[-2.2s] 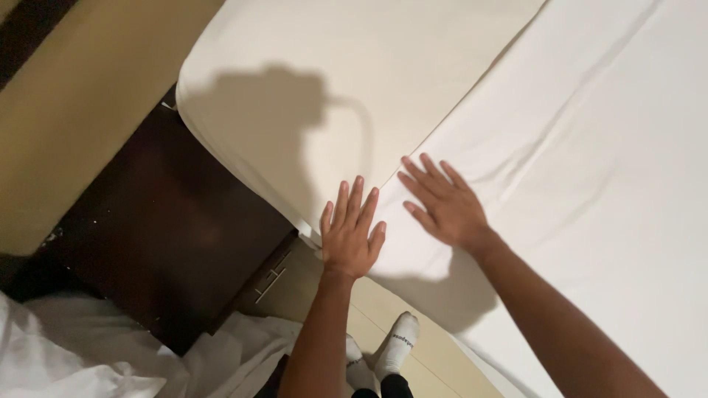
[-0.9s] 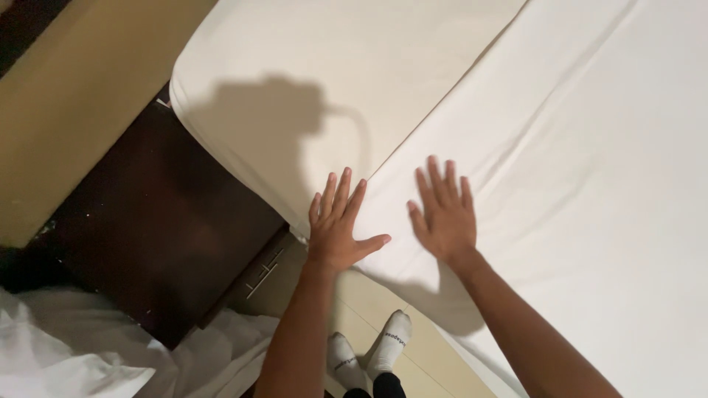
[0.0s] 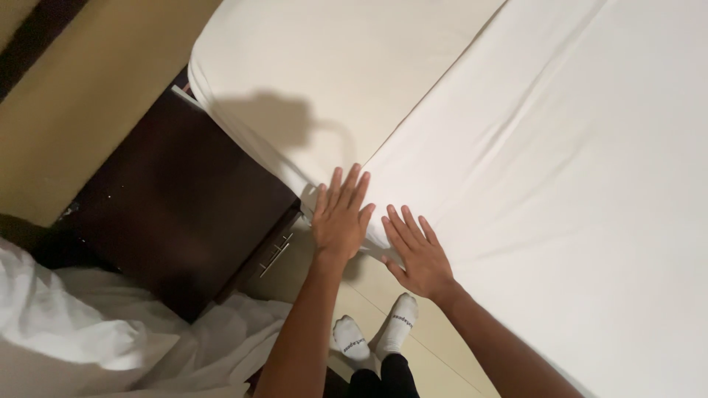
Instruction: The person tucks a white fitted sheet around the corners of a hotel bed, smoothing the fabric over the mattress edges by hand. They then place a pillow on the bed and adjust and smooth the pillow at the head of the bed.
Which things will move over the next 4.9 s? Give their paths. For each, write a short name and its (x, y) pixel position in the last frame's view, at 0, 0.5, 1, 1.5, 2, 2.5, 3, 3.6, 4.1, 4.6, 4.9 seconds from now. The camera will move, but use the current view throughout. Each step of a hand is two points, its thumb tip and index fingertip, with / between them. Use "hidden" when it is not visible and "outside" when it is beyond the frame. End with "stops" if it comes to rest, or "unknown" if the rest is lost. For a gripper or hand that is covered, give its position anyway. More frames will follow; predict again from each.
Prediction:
left hand: (373, 206)/(366, 172) (340, 257)/(319, 209) (296, 329)/(241, 231) unknown
right hand: (385, 258)/(385, 217) (417, 275)/(416, 222) (583, 332)/(618, 249) outside unknown

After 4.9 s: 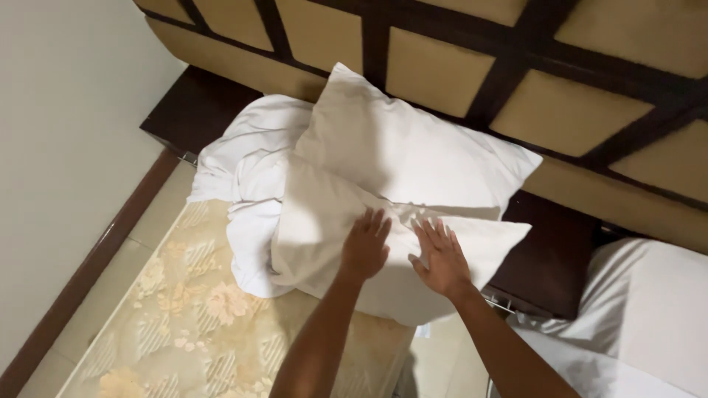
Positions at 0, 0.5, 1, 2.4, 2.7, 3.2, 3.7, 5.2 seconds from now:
cream-white pillow: (382, 252) (382, 252) (376, 251) (377, 264) (378, 263) (393, 269) (507, 291) outside
left hand: (387, 248)/(388, 219) (391, 232)/(390, 211) (380, 253)/(383, 232) (384, 276)/(382, 244) (376, 268)/(383, 249) (390, 265)/(400, 251) (484, 280)/(501, 267) outside
right hand: (412, 258)/(418, 224) (413, 279)/(414, 248) (408, 280)/(409, 259) (395, 288)/(396, 252) (405, 283)/(396, 254) (428, 280)/(418, 257) (529, 308)/(527, 275) outside

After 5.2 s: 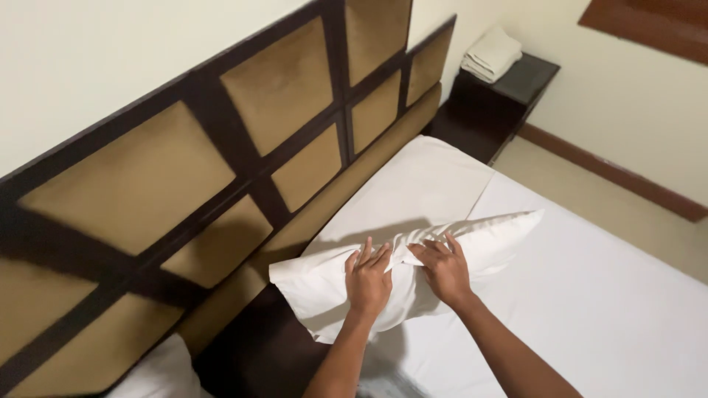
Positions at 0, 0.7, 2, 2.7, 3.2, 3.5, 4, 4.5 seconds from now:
cream-white pillow: (398, 274) (386, 252) (364, 234) (369, 224) (371, 226) (370, 226) (367, 220) (394, 215)
left hand: (386, 270)/(389, 252) (390, 250)/(390, 236) (360, 241)/(367, 214) (364, 236)/(372, 203) (366, 227)/(372, 207) (368, 218)/(372, 210) (375, 213)/(378, 203) (388, 200)/(390, 192)
right hand: (426, 264)/(411, 247) (415, 248)/(406, 230) (379, 254)/(399, 229) (364, 241)/(386, 216) (371, 239)/(383, 220) (377, 239)/(380, 220) (392, 231)/(393, 209) (408, 207)/(405, 189)

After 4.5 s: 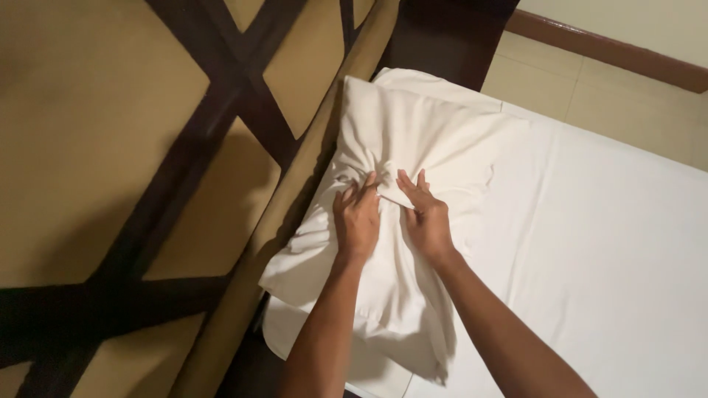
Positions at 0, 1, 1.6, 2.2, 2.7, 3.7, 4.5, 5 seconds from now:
cream-white pillow: (389, 219) (392, 190) (391, 184) (395, 186) (396, 184) (392, 176) (403, 152) (404, 158)
left hand: (377, 197)/(377, 184) (379, 199)/(366, 167) (382, 194)/(367, 170) (383, 198)/(368, 171) (383, 194)/(367, 166) (381, 182)/(367, 155) (366, 261)/(376, 235) (362, 263)/(371, 248)
right hand: (408, 202)/(399, 178) (390, 192)/(407, 161) (389, 192)/(409, 163) (388, 195)/(410, 168) (388, 198)/(408, 166) (393, 181)/(411, 149) (398, 279)/(400, 242) (374, 277)/(385, 233)

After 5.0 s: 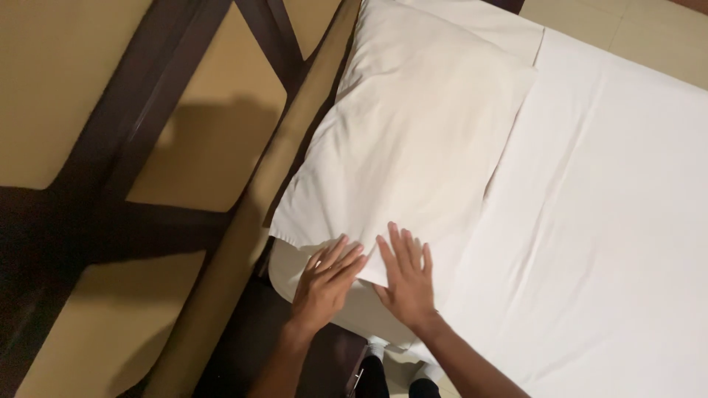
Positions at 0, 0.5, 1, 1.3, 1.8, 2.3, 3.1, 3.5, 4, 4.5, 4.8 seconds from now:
cream-white pillow: (407, 146) (405, 148) (407, 156) (406, 148) (409, 161) (410, 167) (410, 176) (419, 171) (426, 167) (410, 180) (413, 183)
left hand: (352, 271)/(364, 255) (320, 265)/(321, 229) (275, 244)/(284, 223) (291, 251)/(281, 222) (350, 186)/(338, 158) (398, 155)/(391, 113) (389, 194)/(394, 162) (366, 232)/(364, 197) (329, 265)/(318, 236) (310, 292)/(304, 262) (301, 295)/(305, 270)
right hand: (367, 281)/(380, 235) (378, 276)/(366, 240) (388, 288)/(369, 252) (377, 298)/(367, 265) (428, 205)/(442, 176) (420, 181)/(441, 153) (413, 188)/(433, 159) (406, 208)/(426, 173) (373, 304)/(369, 251) (389, 322)/(366, 286) (386, 337)/(366, 305)

